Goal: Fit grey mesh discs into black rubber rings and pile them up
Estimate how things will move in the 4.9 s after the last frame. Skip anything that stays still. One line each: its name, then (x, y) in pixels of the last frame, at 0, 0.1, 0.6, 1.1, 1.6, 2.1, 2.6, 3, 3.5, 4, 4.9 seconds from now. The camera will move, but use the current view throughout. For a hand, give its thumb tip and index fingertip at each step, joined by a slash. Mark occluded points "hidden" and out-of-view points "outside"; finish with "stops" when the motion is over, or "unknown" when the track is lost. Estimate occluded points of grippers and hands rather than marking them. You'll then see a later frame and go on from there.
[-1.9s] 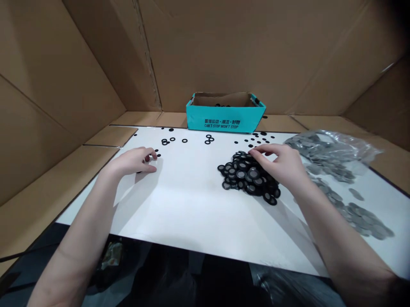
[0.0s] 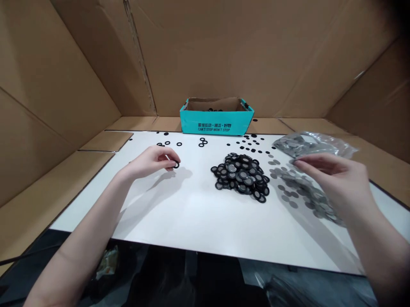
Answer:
black rubber ring: (176, 165) (186, 163) (206, 168) (211, 167) (212, 171) (210, 176) (211, 175) (213, 175) (212, 176) (211, 178) (209, 181)
grey mesh disc: (293, 162) (284, 158) (211, 170) (213, 170) (214, 173) (212, 178) (213, 177) (214, 177) (213, 178) (213, 180) (210, 183)
left hand: (178, 165)/(178, 166) (188, 164)/(189, 163) (213, 176)/(215, 162) (214, 170)/(217, 161) (215, 177)/(215, 164) (214, 182)/(215, 171) (215, 177)/(217, 167) (216, 177)/(215, 168) (214, 178)/(212, 171) (213, 181)/(211, 173) (208, 185)/(216, 179)
right hand: (293, 163)/(297, 164) (283, 159)/(286, 158) (217, 168)/(212, 172) (216, 173)/(214, 165) (218, 176)/(221, 168) (216, 178)/(223, 171) (217, 177)/(225, 170) (216, 178)/(226, 171) (217, 178)/(231, 175) (217, 179)/(232, 177) (213, 182)/(221, 176)

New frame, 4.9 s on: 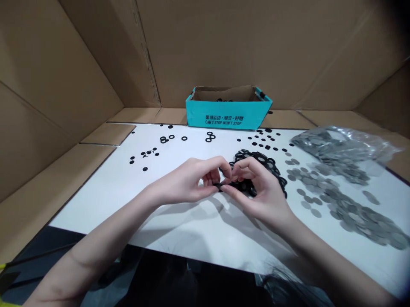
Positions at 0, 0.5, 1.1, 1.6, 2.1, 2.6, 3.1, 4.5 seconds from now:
black rubber ring: (218, 186) (222, 183) (221, 179) (217, 183) (222, 175) (219, 183) (222, 179) (233, 182)
grey mesh disc: (218, 186) (222, 183) (221, 179) (217, 183) (222, 175) (219, 183) (222, 179) (233, 182)
left hand: (216, 188)/(226, 181) (222, 187)/(226, 179) (223, 183)/(228, 174) (218, 186)/(225, 176) (225, 179)/(228, 172) (219, 185)/(226, 176) (223, 183)/(228, 176) (237, 193)/(254, 168)
right hand: (222, 184)/(233, 178) (227, 180)/(250, 178) (227, 179)/(238, 175) (225, 184)/(236, 181) (225, 179)/(239, 173) (226, 183)/(239, 181) (227, 179)/(242, 177) (237, 179)/(240, 172)

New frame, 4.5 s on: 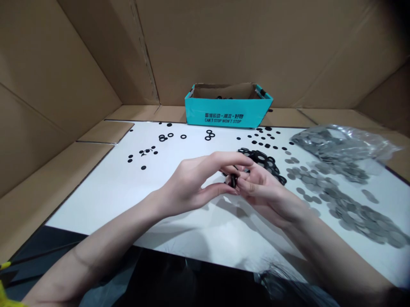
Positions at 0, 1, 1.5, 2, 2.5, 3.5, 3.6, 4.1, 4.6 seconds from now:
black rubber ring: (233, 181) (230, 178) (229, 178) (232, 175) (229, 180) (241, 169) (251, 161) (240, 166) (240, 166)
grey mesh disc: (233, 181) (230, 178) (229, 178) (232, 175) (229, 180) (241, 169) (251, 161) (240, 166) (240, 166)
left hand: (237, 193)/(255, 167) (225, 180)/(239, 170) (222, 181)/(237, 170) (228, 183)/(236, 165) (219, 179)/(235, 167) (211, 158)/(215, 146) (193, 144)/(196, 138) (164, 138)/(168, 138) (162, 136)/(166, 132)
right hand: (237, 179)/(240, 171) (229, 181)/(245, 171) (229, 181)/(244, 172) (229, 177)/(249, 167) (228, 184)/(239, 173) (240, 169)/(244, 166) (251, 162)/(253, 162) (273, 154)/(269, 152) (325, 184)/(328, 175)

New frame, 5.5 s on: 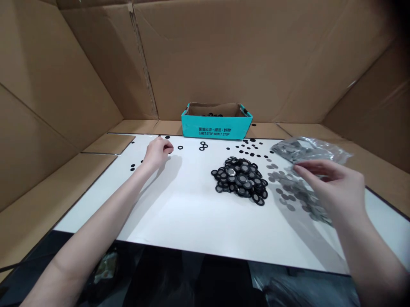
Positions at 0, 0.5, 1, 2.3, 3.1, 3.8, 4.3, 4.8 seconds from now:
black rubber ring: (169, 153) (204, 165) (205, 166) (210, 172) stops
grey mesh disc: (292, 169) (214, 170) (211, 170) (212, 177) stops
left hand: (172, 149)/(173, 151) (207, 169)/(211, 161) (209, 175)/(212, 163) (213, 177)/(210, 168) (208, 179)/(212, 177) (214, 177)/(215, 169) (209, 181)/(215, 174) (212, 178)/(215, 171)
right hand: (293, 169)/(295, 170) (215, 165)/(217, 153) (212, 166)/(214, 157) (217, 177)/(226, 167) (218, 178)/(229, 171) (217, 177)/(225, 172) (215, 179)/(229, 174) (217, 177)/(228, 172)

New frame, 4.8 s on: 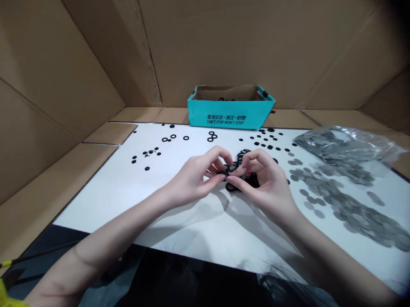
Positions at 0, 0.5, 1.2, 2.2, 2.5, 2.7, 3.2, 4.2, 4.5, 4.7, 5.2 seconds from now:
black rubber ring: (225, 175) (224, 173) (225, 174) (208, 158) (205, 157) (206, 158) (227, 173) (226, 171) (225, 173) (226, 172) (232, 174)
grey mesh disc: (225, 175) (224, 173) (225, 174) (208, 158) (205, 157) (206, 158) (227, 173) (226, 171) (225, 173) (226, 172) (233, 174)
black rubber ring with fitted mesh: hidden hidden (247, 201) (208, 240) (213, 235) (230, 201) (234, 193) stops
left hand: (223, 176)/(228, 168) (223, 175)/(225, 163) (221, 177)/(230, 171) (211, 160)/(210, 152) (208, 157)/(207, 150) (209, 159)/(208, 151) (229, 177)/(228, 166) (226, 175)/(229, 161) (225, 176)/(230, 164) (228, 177)/(233, 159) (240, 186)/(250, 161)
right hand: (229, 175)/(244, 170) (227, 176)/(244, 171) (231, 174)/(252, 171) (210, 217)/(210, 230) (208, 244)/(203, 238) (225, 205)/(216, 205) (232, 173)/(240, 162) (233, 175)/(248, 172) (232, 175)/(248, 172) (232, 174)/(250, 169) (240, 173)/(244, 163)

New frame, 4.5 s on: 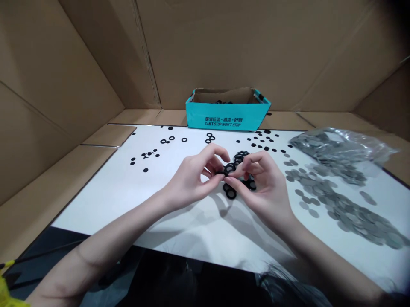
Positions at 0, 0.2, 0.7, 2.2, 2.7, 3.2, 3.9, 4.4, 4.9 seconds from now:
black rubber ring: (184, 140) (184, 140) (184, 140) (184, 140) (184, 140) (187, 143) (184, 138) (184, 138) (212, 155)
grey mesh disc: hidden hidden hidden hidden hidden hidden (307, 178) (320, 175) (252, 163)
left hand: (222, 177)/(226, 165) (225, 178)/(228, 161) (236, 186)/(244, 162) (219, 180)/(232, 173) (213, 168)/(221, 160) (186, 145)/(188, 136) (183, 140)/(187, 138) (183, 140)/(186, 139) (214, 159)/(212, 153)
right hand: (228, 176)/(243, 173) (228, 175)/(246, 169) (234, 174)/(240, 165) (225, 182)/(229, 173) unknown

